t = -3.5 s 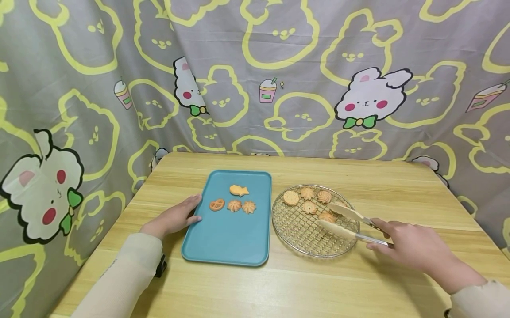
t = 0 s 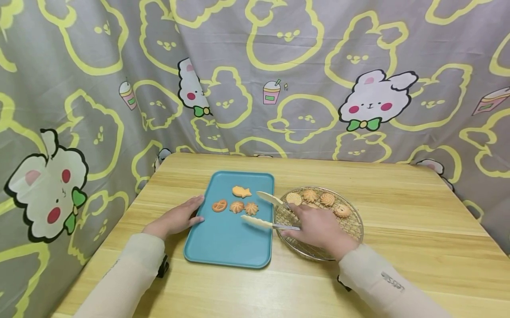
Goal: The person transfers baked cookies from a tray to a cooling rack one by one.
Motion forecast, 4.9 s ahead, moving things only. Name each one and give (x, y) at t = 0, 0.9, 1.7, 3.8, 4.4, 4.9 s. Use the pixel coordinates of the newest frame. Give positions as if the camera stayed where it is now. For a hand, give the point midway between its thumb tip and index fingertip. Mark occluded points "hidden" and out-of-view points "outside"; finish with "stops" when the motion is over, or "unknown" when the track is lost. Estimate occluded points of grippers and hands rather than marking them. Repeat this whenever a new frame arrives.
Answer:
metal tongs with cream tips: (279, 216) (277, 216) (278, 214) (340, 212) (358, 217) (374, 224)
flower-shaped swirl cookie: (251, 208) (251, 208) (252, 206) (309, 200) (324, 204) (338, 211)
right hand: (285, 221) (281, 219) (283, 217) (350, 218) (370, 223) (386, 230)

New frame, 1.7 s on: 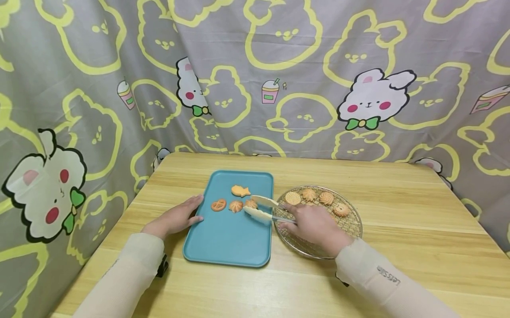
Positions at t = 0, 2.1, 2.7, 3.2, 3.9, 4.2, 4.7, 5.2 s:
metal tongs with cream tips: (277, 213) (338, 211) (357, 216) (373, 223) (383, 230) stops
flower-shaped swirl cookie: (251, 205) (308, 199) (323, 203) (337, 210) (347, 220) (348, 222) stops
right hand: (282, 216) (349, 216) (368, 222) (385, 229) (398, 238) stops

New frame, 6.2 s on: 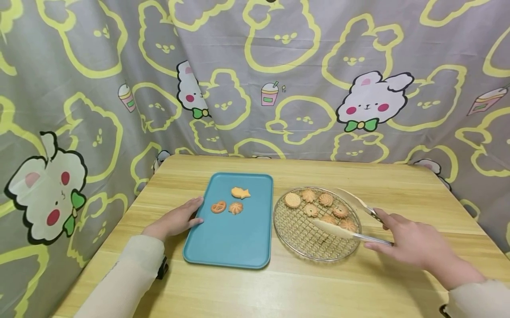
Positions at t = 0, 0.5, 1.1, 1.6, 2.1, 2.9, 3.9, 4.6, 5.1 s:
metal tongs with cream tips: (363, 224) (343, 219) (323, 216) (302, 214) (286, 213) (271, 216) (261, 213) (263, 213) (266, 212)
right hand: (371, 228) (352, 223) (331, 218) (310, 216) (293, 216) (277, 218) (267, 216) (268, 215) (271, 216)

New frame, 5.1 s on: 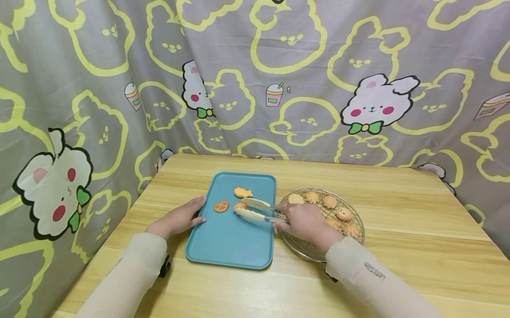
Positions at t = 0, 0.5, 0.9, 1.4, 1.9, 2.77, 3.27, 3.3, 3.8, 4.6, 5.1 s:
metal tongs with cream tips: (269, 213) (280, 212) (294, 212) (312, 215) (321, 221) (326, 228) (327, 229) (327, 229) (326, 228) (315, 223) (294, 219)
flower-shaped swirl cookie: (241, 208) (250, 204) (262, 202) (276, 203) (286, 211) (292, 217) stops
right hand: (274, 217) (286, 216) (302, 217) (320, 219) (330, 226) (336, 232) (337, 233) (337, 233) (336, 231) (323, 226) (302, 221)

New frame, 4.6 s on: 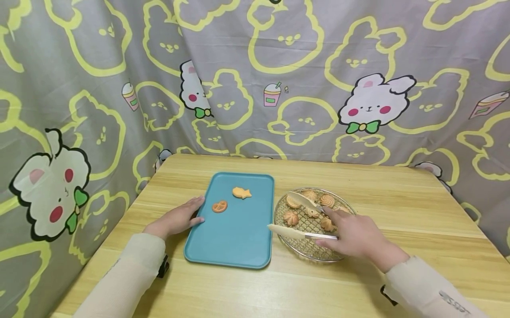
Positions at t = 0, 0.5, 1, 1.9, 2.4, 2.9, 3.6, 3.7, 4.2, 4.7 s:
metal tongs with cream tips: (312, 222) (292, 218) (274, 214) (253, 214) (248, 211) (244, 210) (242, 209) (242, 209) (241, 207) (252, 207)
right hand: (321, 226) (300, 221) (281, 217) (260, 216) (253, 214) (248, 212) (246, 211) (246, 211) (246, 210) (257, 211)

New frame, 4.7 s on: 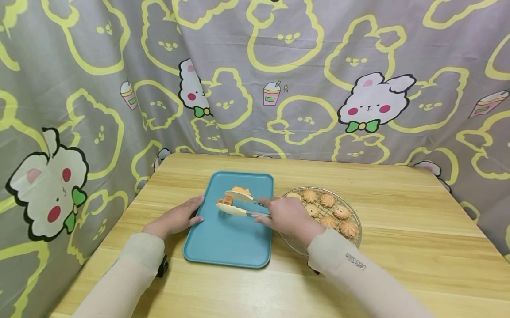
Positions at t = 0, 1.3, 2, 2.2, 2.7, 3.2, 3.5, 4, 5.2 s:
metal tongs with cream tips: (251, 207) (292, 220) (316, 227) (323, 229) (336, 234) (341, 237) (341, 237) (342, 235) (321, 230)
pretzel-shaped cookie: (226, 201) (260, 211) (283, 215) (291, 216) (303, 221) (308, 225) stops
right hand: (257, 211) (300, 225) (325, 231) (332, 233) (346, 239) (351, 242) (351, 242) (350, 239) (326, 232)

